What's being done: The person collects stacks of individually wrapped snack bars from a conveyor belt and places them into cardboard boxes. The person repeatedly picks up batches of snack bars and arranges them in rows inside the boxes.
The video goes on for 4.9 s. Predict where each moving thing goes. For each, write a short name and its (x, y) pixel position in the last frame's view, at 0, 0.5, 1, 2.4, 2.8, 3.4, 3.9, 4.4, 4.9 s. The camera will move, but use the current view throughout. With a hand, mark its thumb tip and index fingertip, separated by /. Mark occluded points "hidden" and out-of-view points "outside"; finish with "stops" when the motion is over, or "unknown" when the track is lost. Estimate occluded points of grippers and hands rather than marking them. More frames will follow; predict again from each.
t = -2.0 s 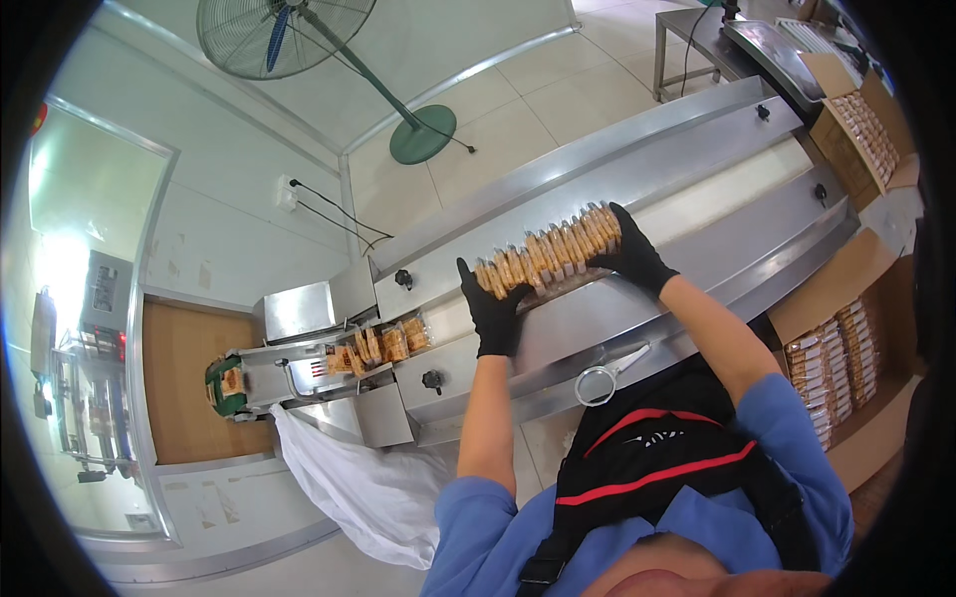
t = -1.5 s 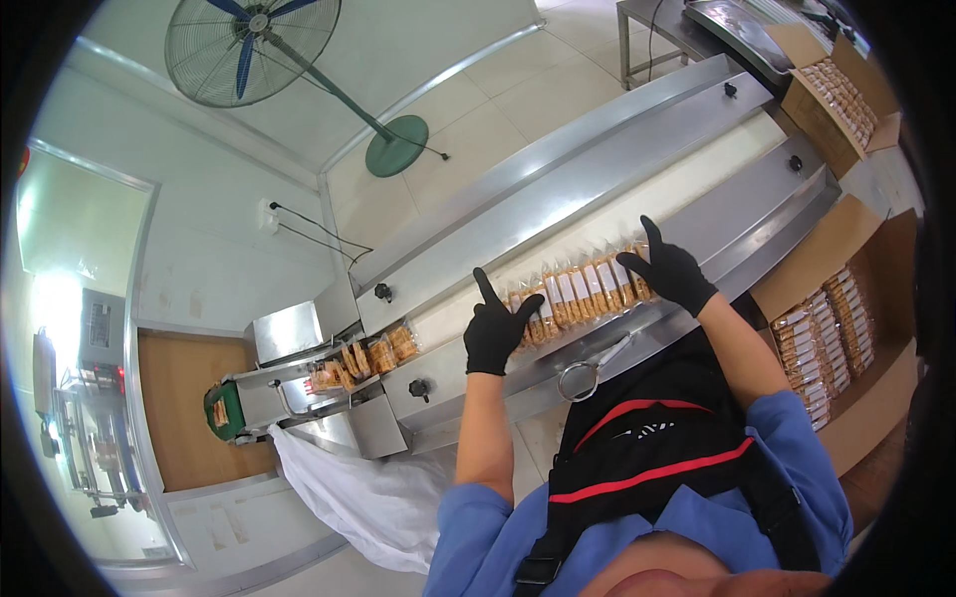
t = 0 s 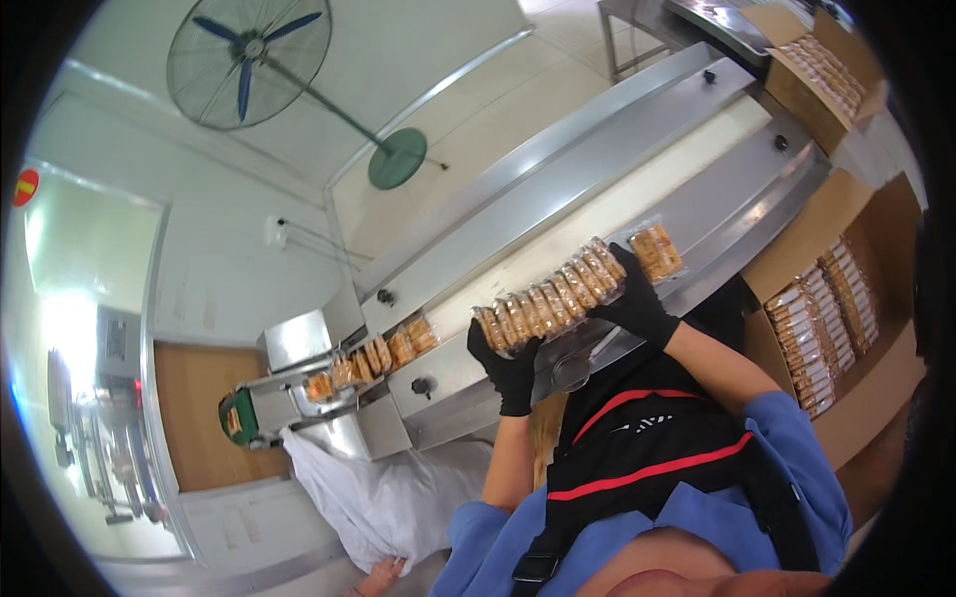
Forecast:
row of wrapped snack bars: (550, 298) (807, 260) (889, 264) (870, 266) stops
row of wrapped snack bars: hidden hidden hidden hidden (453, 317) (418, 335) (489, 286) (484, 276) (485, 275)
left hand: (540, 336)/(475, 322) (775, 269)/(754, 192) (874, 262)/(879, 200) (865, 272)/(871, 234) (692, 234)/(684, 190) (361, 351)/(347, 366) (448, 315)/(426, 301) (502, 315)/(453, 286) (480, 284)/(418, 276)
right hand: (590, 311)/(608, 249) (818, 303)/(862, 293) (884, 296)/(909, 313) (867, 277)/(891, 290) (874, 284)/(893, 284) (615, 237)/(622, 191) (568, 249)/(557, 223) (535, 278)/(541, 217) (536, 270)/(559, 183)

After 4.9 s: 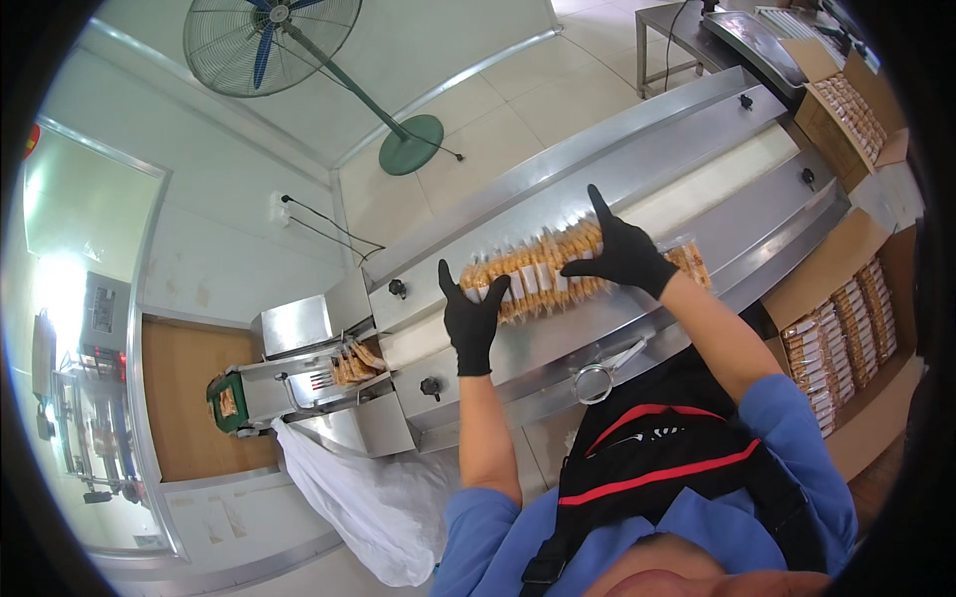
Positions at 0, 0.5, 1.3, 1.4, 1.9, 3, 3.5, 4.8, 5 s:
small bunch of wrapped snack bars: (687, 266) (687, 266) (689, 255) (688, 253) (673, 247) hidden hidden hidden hidden
row of wrapped snack bars: (533, 276) (593, 301) (640, 278) (641, 276) (636, 274) (625, 290) (709, 291) (851, 350) (838, 350)
left hand: (508, 282)/(440, 266) (567, 313)/(502, 283) (603, 293)/(542, 256) (602, 292)/(541, 255) (599, 287)/(530, 253) (597, 322)/(528, 292) (642, 311)/(579, 258) (830, 349)/(850, 301) (763, 304)/(764, 250)
right hand: (572, 273)/(602, 186) (607, 287)/(656, 220) (688, 241)/(690, 232) (688, 238)/(688, 237) (659, 244)/(677, 219) (643, 290)/(685, 222) (710, 324)/(762, 260) (849, 361)/(867, 353) (853, 368)/(866, 358)

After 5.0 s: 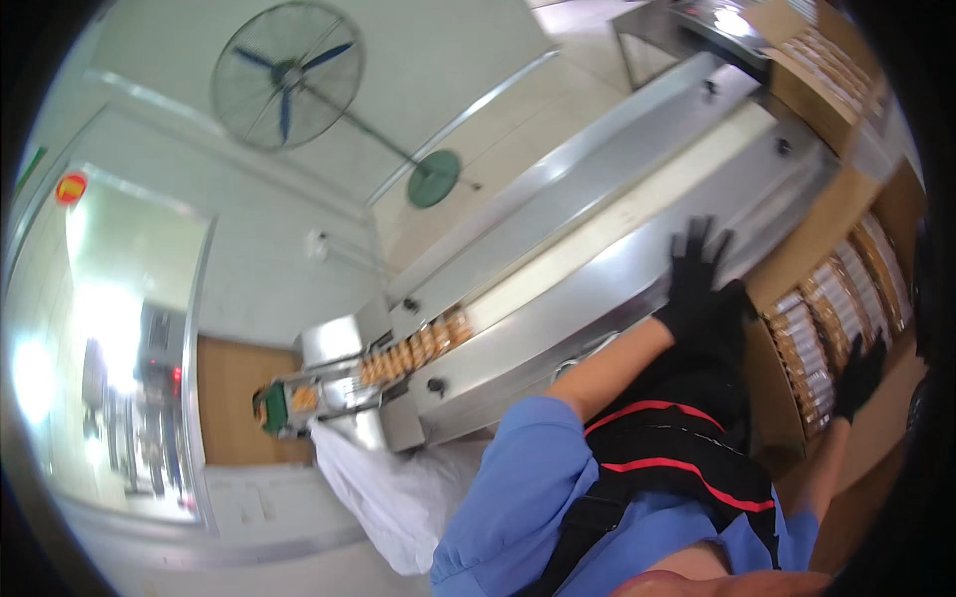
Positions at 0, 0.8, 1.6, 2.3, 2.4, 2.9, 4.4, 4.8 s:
row of wrapped snack bars: (418, 348) (430, 352) (499, 288) (498, 275) (528, 300) (572, 269) (880, 297) hidden
left hand: (737, 288)/(725, 233) (375, 368)/(364, 365) (510, 324)/(466, 302) (507, 295)/(444, 280) (529, 310)/(475, 287) (559, 298)/(485, 269) (867, 307)/(883, 268) (507, 302)/(477, 289)
right hand: (865, 342)/(879, 329) (691, 250)/(701, 218) (570, 254)/(566, 232) (550, 268)/(575, 193) (565, 277)/(593, 209) (603, 286)/(649, 218) (885, 318)/(902, 323) unknown

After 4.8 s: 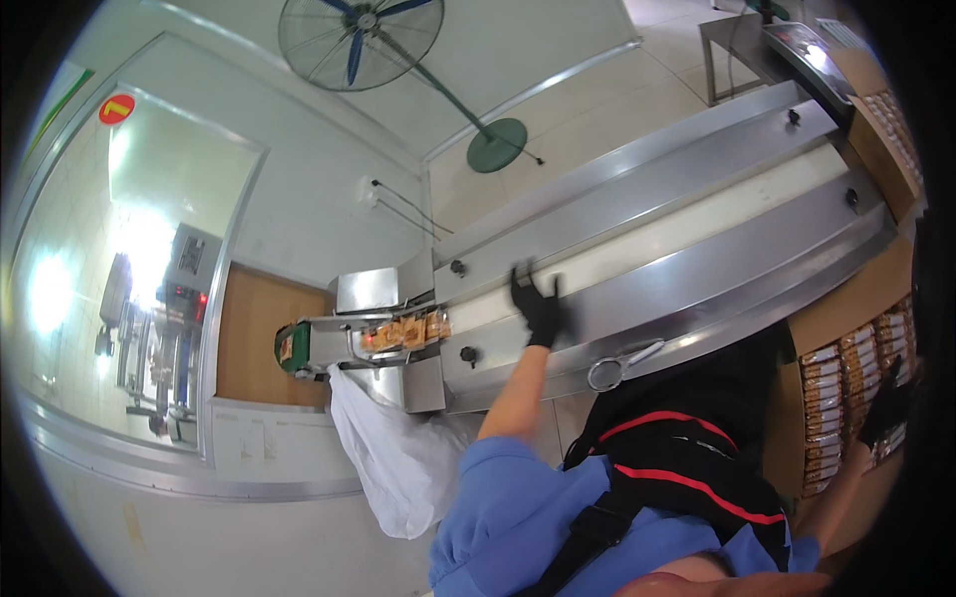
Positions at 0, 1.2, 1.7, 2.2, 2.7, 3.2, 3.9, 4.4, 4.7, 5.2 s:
single wrapped snack bar: hidden (467, 283) (513, 266) stops
left hand: (564, 278)/(537, 257) (532, 296)/(517, 286) (528, 292)/(509, 285) (421, 353)/(414, 360) (425, 349)/(421, 356) stops

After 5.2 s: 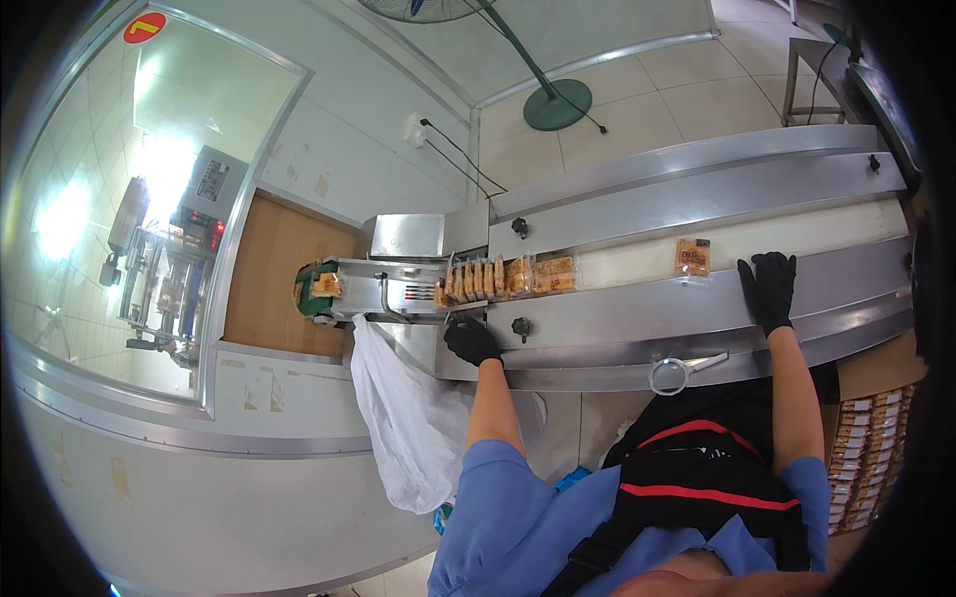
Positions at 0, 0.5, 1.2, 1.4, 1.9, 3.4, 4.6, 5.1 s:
row of wrapped snack bars: (508, 278) (508, 278) (514, 275) (521, 275) (534, 273) (612, 255) (613, 262) (604, 257)
left hand: (464, 314)/(459, 320) (465, 314)/(459, 320) (429, 287)/(408, 295) (432, 279)/(411, 288) (451, 283)/(456, 262) (575, 291)/(535, 248) (676, 258)/(669, 227) (521, 263)/(509, 257)
right hand: (746, 266)/(758, 261) (746, 266)/(758, 263) (746, 267)/(757, 263) (748, 268)/(759, 263) (740, 246)/(753, 230) (674, 244)/(684, 227) (697, 254)/(720, 235) (661, 262)/(676, 226)

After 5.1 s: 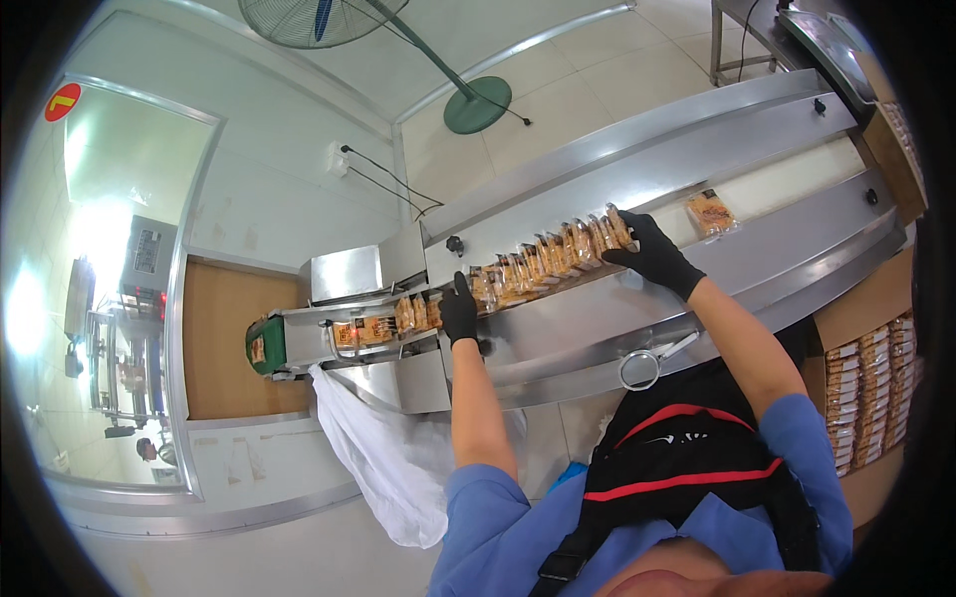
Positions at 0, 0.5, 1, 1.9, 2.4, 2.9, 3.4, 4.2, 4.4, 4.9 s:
row of wrapped snack bars: (548, 260) (592, 241) (600, 229) (634, 281) (636, 280) (643, 293) (660, 278) (669, 273) (673, 274) (754, 278)
left hand: (465, 280)/(452, 275) (531, 275)/(508, 251) (566, 253)/(517, 225) (580, 297)/(545, 274) (594, 286)/(555, 270) (612, 331)/(561, 296) (630, 287)/(571, 260) (642, 284)/(584, 254) (637, 307)/(574, 269) (714, 311)/(675, 249)
right hand: (610, 255)/(619, 214) (646, 258)/(656, 201) (656, 228)/(681, 179) (676, 254)/(698, 227) (671, 263)/(697, 250) (680, 308)/(714, 258) (696, 265)/(723, 244) (713, 270)/(744, 249) (721, 295)/(757, 247) (772, 318)/(820, 277)

